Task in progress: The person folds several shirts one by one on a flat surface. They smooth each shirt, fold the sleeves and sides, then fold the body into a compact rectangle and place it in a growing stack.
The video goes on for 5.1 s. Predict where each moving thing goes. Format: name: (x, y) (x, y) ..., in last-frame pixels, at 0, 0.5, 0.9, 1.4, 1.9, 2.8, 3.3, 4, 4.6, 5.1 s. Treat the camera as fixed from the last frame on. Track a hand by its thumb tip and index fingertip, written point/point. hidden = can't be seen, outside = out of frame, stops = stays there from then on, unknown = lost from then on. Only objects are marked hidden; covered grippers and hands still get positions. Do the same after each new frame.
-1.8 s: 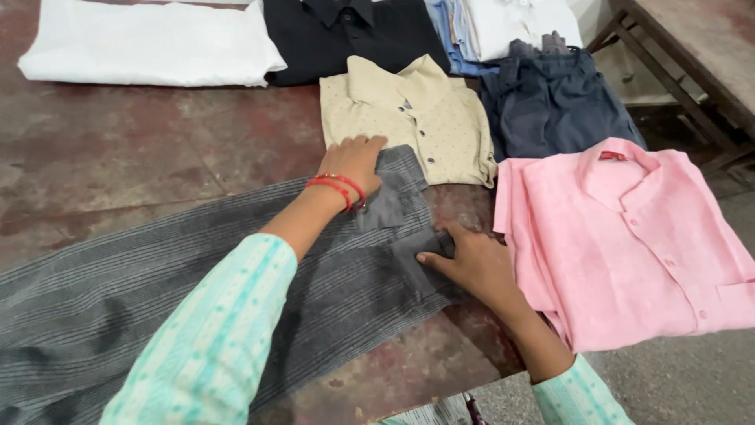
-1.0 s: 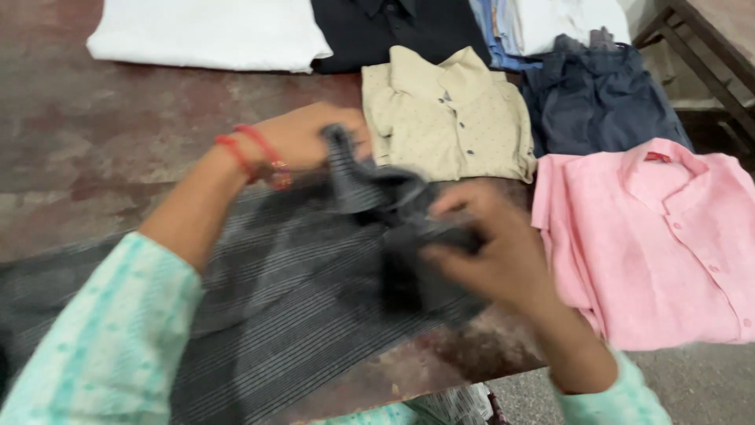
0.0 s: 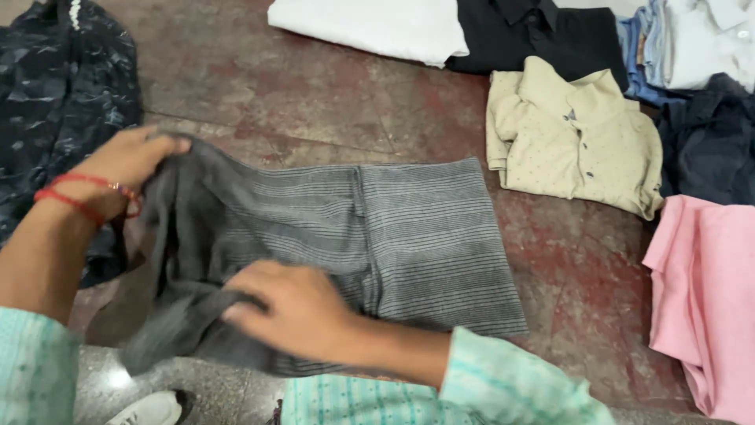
grey striped V-neck sweater: (330, 248) (531, 262) (503, 244) (511, 227) (497, 217) outside (681, 70) (636, 121) stops
black patterned long-sleeve top: (65, 106) (65, 106) (65, 106) (65, 106) (65, 106) (65, 106) (65, 106) (65, 106) (59, 125) (295, 118)
left hand: (189, 147)/(188, 151) (441, 144)/(440, 137) (379, 203)/(363, 183) (381, 160)/(362, 132) (368, 149)/(348, 135) (551, 70)/(508, 25) (574, 153)/(559, 129) (511, 170)/(496, 140) (130, 147)/(116, 147) (378, 143)/(378, 136)
right hand: (241, 317)/(238, 299) (542, 336)/(554, 305) (532, 234)/(528, 204) (517, 166)/(523, 162) (529, 162)/(533, 164) (739, 85)/(715, 90) (579, 156)/(600, 132) (564, 140)/(579, 125) (334, 189)/(338, 154) (388, 134)/(393, 121)

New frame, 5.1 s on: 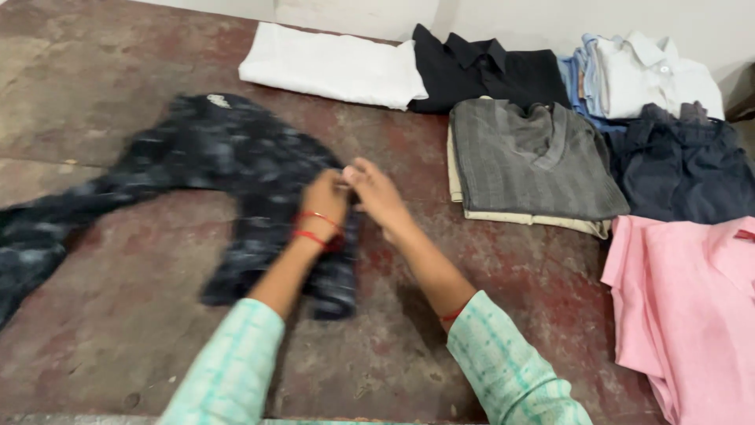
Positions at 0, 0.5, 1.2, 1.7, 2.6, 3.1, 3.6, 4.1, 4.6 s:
black patterned long-sleeve top: (248, 171) (396, 205) (402, 182) (398, 184) (421, 209) (373, 161) (349, 228) (300, 193) (309, 205)
left hand: (339, 183)/(338, 177) (384, 165)/(387, 161) (378, 195)/(379, 163) (352, 149)/(365, 128) (398, 216)/(387, 163) (139, 138)/(133, 94) (153, 108)/(126, 47) (299, 284)/(296, 245) (325, 290)/(322, 278)
right hand: (346, 175)/(352, 162) (457, 152)/(461, 140) (485, 144)/(473, 132) (457, 157)/(493, 93) (631, 117)/(634, 113) (641, 185)/(629, 168) (524, 142)/(542, 118) (406, 207)/(408, 186) (473, 248)/(480, 251)

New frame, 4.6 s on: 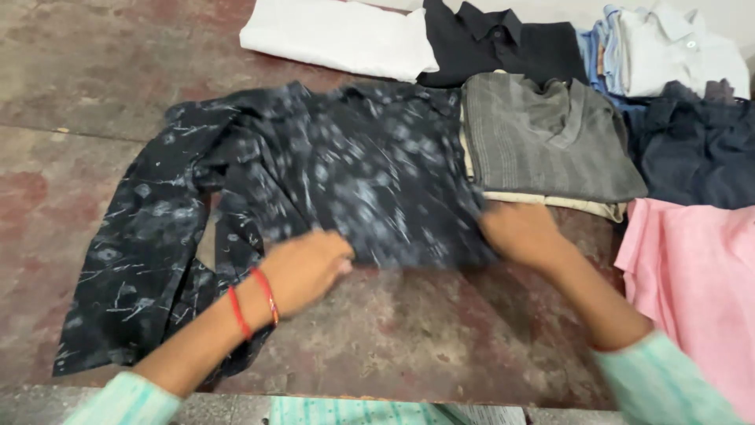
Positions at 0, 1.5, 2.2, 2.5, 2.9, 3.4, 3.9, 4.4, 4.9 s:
black patterned long-sleeve top: (330, 177) (348, 161) (357, 161) (358, 162) (360, 170) (342, 193) (341, 196) (345, 194) (325, 188)
left hand: (344, 264)/(341, 252) (202, 3)/outside (259, 242)/(267, 213) (154, 199)/(161, 191) (127, 268)/(119, 230) (316, 315)/(325, 277) (250, 309)/(259, 288) (253, 247)/(231, 249) (373, 253)/(366, 230)
right hand: (494, 230)/(501, 234) (456, 58)/(468, 41) (445, 273)/(437, 248) (509, 253)/(501, 246) (589, 243)/(577, 230) (516, 245)/(498, 227) (578, 204)/(562, 206) (558, 190)/(552, 194) (515, 204)/(517, 187)

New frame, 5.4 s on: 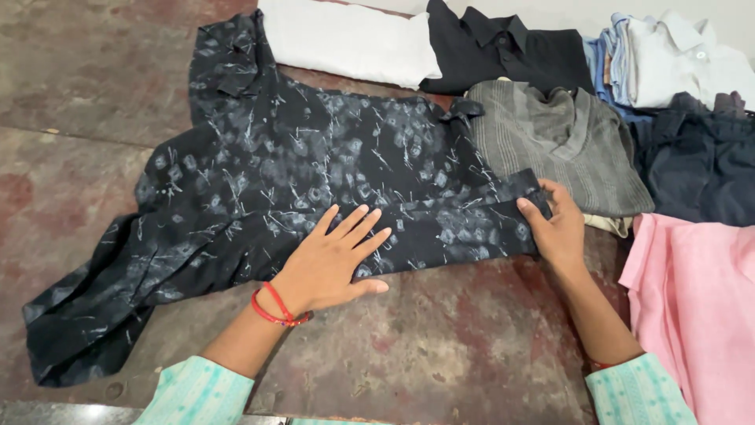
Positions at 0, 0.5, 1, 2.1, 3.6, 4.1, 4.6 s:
black patterned long-sleeve top: (330, 189) (317, 192) (319, 195) (309, 195) (326, 209) (313, 195) (313, 196)
left hand: (384, 288)/(386, 230) (357, 265)/(350, 259) (360, 266)/(350, 262) (58, 222)/(60, 230) (260, 245)/(260, 217) (236, 239)/(213, 209) (162, 275)/(161, 257)
right hand: (522, 203)/(532, 186) (497, 229)/(512, 231) (476, 246)/(490, 219) (452, 219)/(464, 176) (345, 141)/(340, 124) (425, 157)/(414, 148) (469, 269)/(467, 260)

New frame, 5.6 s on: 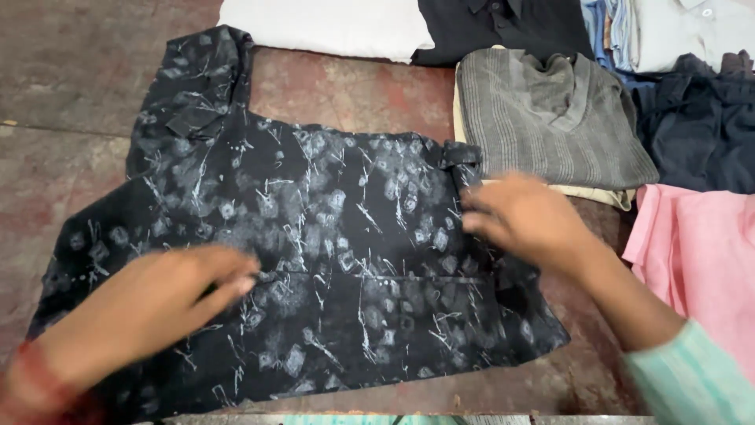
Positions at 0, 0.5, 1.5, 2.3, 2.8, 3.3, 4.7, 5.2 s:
black patterned long-sleeve top: (301, 260) (324, 245) (318, 266) (299, 279) (293, 281) (284, 287) (266, 309) (267, 310)
left hand: (246, 288)/(248, 271) (282, 136)/(283, 120) (249, 210)/(243, 206) (223, 190)/(227, 166) (136, 172)/(121, 143) (154, 191)/(131, 153) (158, 271)/(171, 231) (67, 242)/(83, 237)
right hand: (472, 229)/(473, 203) (488, 122)/(488, 124) (535, 200)/(528, 188) (474, 166)/(478, 146) (219, 179)/(219, 150) outside (474, 225)/(425, 197) (442, 262)/(430, 196)

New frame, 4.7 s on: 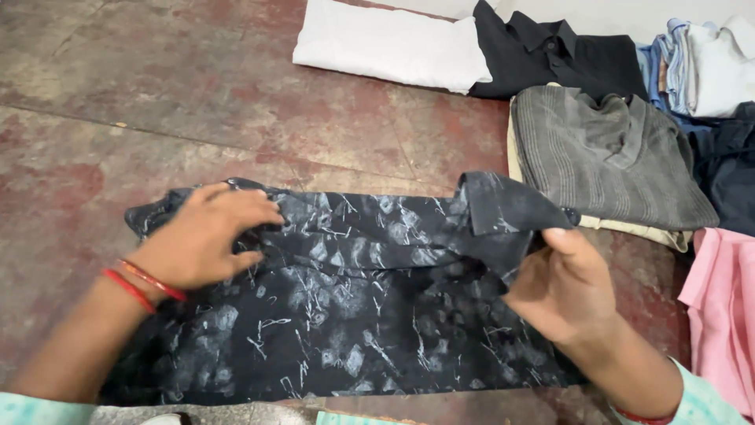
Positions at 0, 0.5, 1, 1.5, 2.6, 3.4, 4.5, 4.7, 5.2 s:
black patterned long-sleeve top: (348, 293) (346, 295) (346, 291) (357, 291) (361, 299) (444, 296) (369, 284) (374, 277) (481, 307)
left hand: (252, 252)/(267, 219) (183, 220)/(193, 219) (231, 218)/(224, 213) (239, 213)/(235, 207) (452, 234)/(453, 223) (617, 191)/(627, 180) (257, 216)/(237, 201) (284, 172)/(279, 170) (484, 204)/(476, 175)
right hand: (551, 229)/(504, 203) (523, 257)/(510, 202) (480, 283)/(465, 251) (514, 274)/(507, 258) (577, 290)/(605, 295) (663, 318)/(683, 313) (266, 405)/(261, 382) (289, 381)/(298, 370) (558, 397)/(589, 362)

